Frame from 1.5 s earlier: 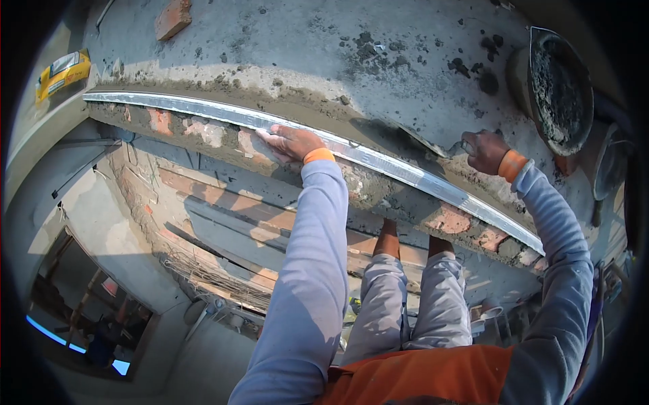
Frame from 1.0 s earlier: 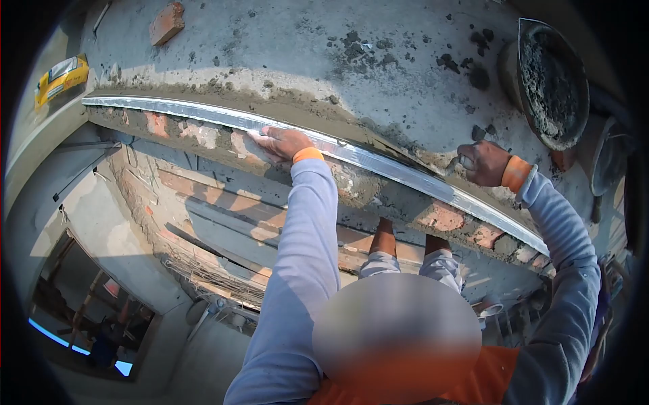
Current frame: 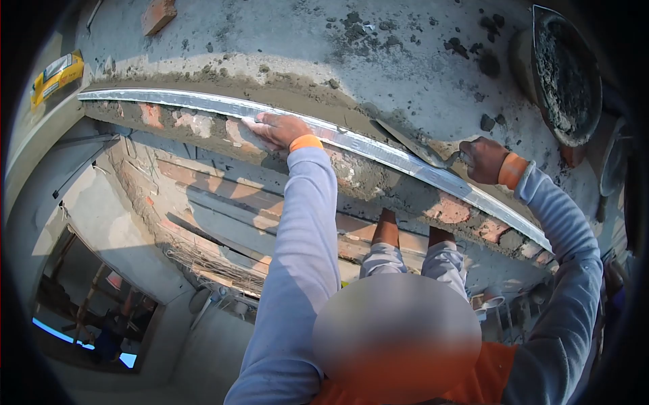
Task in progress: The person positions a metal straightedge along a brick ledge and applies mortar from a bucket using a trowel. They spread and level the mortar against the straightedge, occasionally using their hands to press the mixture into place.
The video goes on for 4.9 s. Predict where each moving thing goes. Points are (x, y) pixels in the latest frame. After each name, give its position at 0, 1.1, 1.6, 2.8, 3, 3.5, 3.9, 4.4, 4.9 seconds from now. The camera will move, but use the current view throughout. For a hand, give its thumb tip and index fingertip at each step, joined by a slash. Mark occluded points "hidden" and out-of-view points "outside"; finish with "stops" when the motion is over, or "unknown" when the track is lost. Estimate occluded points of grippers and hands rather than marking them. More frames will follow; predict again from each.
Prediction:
metal mason's trowel: (424, 153) (278, 99) (448, 169) (582, 105) (595, 113) (592, 127) (574, 108) (591, 127) (504, 164)
left hand: (260, 116)/(246, 118) (250, 118)/(246, 121) (255, 113)/(246, 120) (281, 119)/(266, 118) (264, 115)/(252, 115) (260, 114)/(247, 117) (260, 116)/(245, 117) (288, 124)/(270, 119) (291, 125)/(276, 120)
right hand: (473, 167)/(466, 155) (329, 86)/(324, 80) (499, 180)/(490, 167) (602, 158)/(603, 142) (610, 176)/(613, 162) (611, 177)/(612, 173) (589, 143)/(587, 141) (597, 163)/(593, 163) (520, 209)/(524, 196)

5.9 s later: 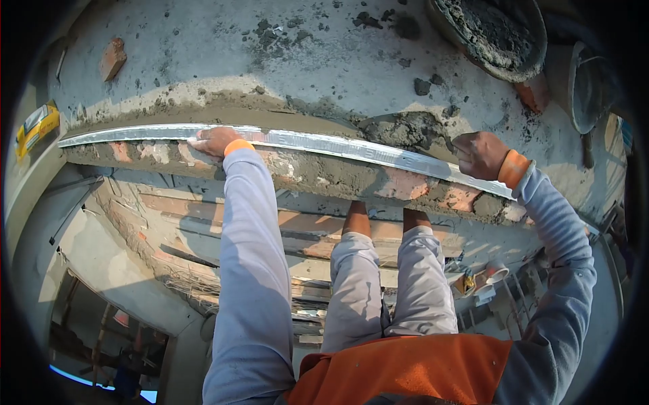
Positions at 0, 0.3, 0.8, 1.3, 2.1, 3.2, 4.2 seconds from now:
metal mason's trowel: (418, 134) (432, 124) (457, 114) (458, 113) (475, 99) (474, 112) (442, 122)
left hand: (225, 136)/(214, 133) (225, 135)/(217, 137) (225, 133)/(212, 134) (220, 128)/(206, 132) (222, 133)/(216, 137) (208, 131)/(199, 133) (207, 126)/(199, 130)
right hand: (465, 160)/(461, 149) (477, 162)/(473, 151) (480, 159)/(478, 158) (479, 165)/(478, 163) (480, 164)/(483, 151) (479, 168)/(485, 146) (477, 168)/(473, 147)

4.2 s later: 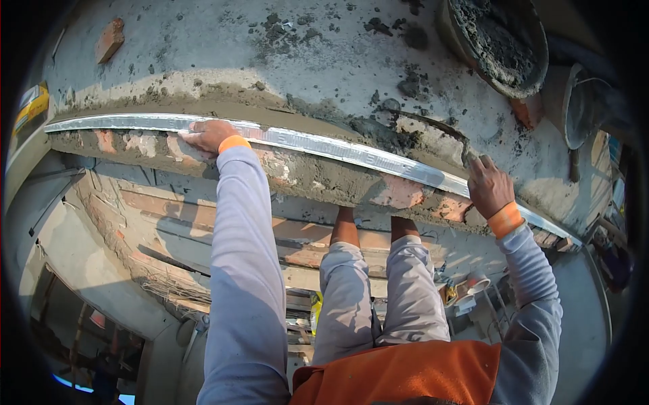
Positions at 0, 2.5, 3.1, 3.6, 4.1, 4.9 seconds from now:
metal mason's trowel: (444, 132) (424, 148) (367, 123) (415, 120) (419, 141) (449, 161)
left hand: (200, 120)/(191, 123) (199, 121)/(189, 126) (195, 125)/(184, 127) (205, 122)/(198, 123) (197, 129)/(185, 130) (218, 132)/(207, 131)
right hand: (476, 178)/(473, 158) (459, 195)/(452, 168) (416, 156)/(406, 133) (459, 154)/(451, 134) (457, 164)/(447, 146) (480, 201)/(480, 185)

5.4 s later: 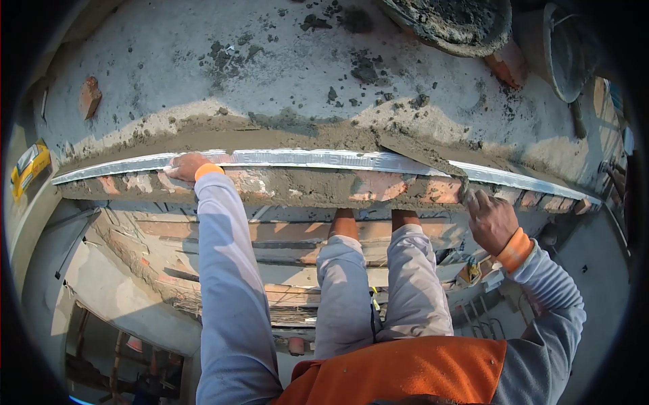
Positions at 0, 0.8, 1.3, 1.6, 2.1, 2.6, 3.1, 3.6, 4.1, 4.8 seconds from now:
metal mason's trowel: (431, 159) (412, 151) (380, 145) (424, 155) (448, 181) (537, 64) (471, 19) (478, 24) (212, 106) (165, 141)
left hand: (200, 162)/(190, 161) (194, 160)/(183, 158) (197, 161)/(185, 158) (202, 162)/(189, 162) (205, 163)/(189, 158) (199, 159)/(189, 159) (172, 161)/(166, 165) stops
right hand: (475, 212)/(471, 194) (454, 198)/(447, 176) (422, 198)/(415, 174) (462, 201)/(457, 173) (482, 233)/(481, 210) (568, 132)/(577, 115) (505, 85)/(505, 65) (484, 85)/(484, 75) (263, 116)/(262, 96) (188, 117)/(182, 115)

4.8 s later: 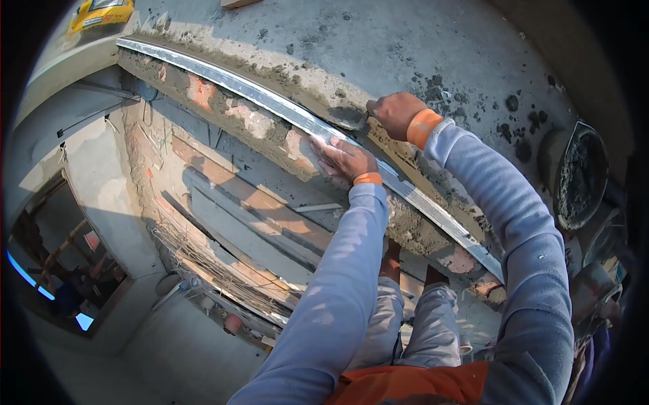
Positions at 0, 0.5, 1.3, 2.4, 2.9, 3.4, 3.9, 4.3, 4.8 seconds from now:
metal mason's trowel: (343, 116) (333, 106) (401, 167) (588, 241) (578, 211) (587, 194) (589, 249) (580, 207) (579, 207)
right hand: (389, 120)/(379, 110) (382, 110)/(375, 102) (452, 175)/(445, 159) (581, 280)/(585, 277) (584, 256)/(585, 256) (596, 229)/(596, 229) (604, 288)/(607, 276) (587, 248)/(592, 240) (580, 249)/(584, 249)

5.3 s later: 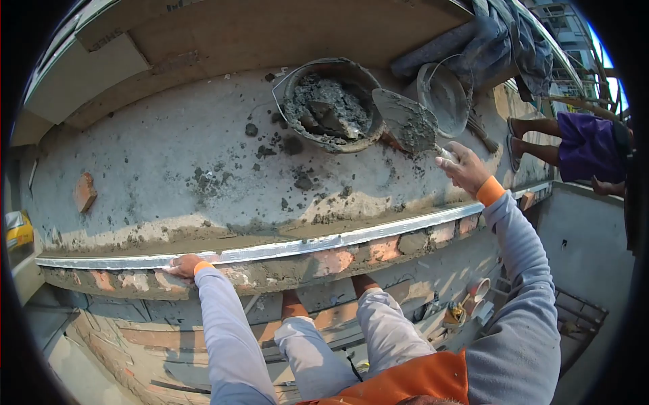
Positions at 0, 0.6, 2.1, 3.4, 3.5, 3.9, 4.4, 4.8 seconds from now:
metal mason's trowel: (414, 128) (449, 117) (459, 130) (362, 106) (354, 115) (380, 78) (362, 109) (359, 119)
left hand: (190, 257)/(180, 258) (194, 259)/(184, 260) (173, 261)/(167, 265) stops
right hand: (438, 162)/(443, 160) (461, 139)/(464, 134) (483, 166)/(484, 165) (404, 127)/(393, 110) (389, 131)/(378, 114) (419, 93)/(410, 80) (406, 135)/(396, 118) (397, 124)/(397, 116)

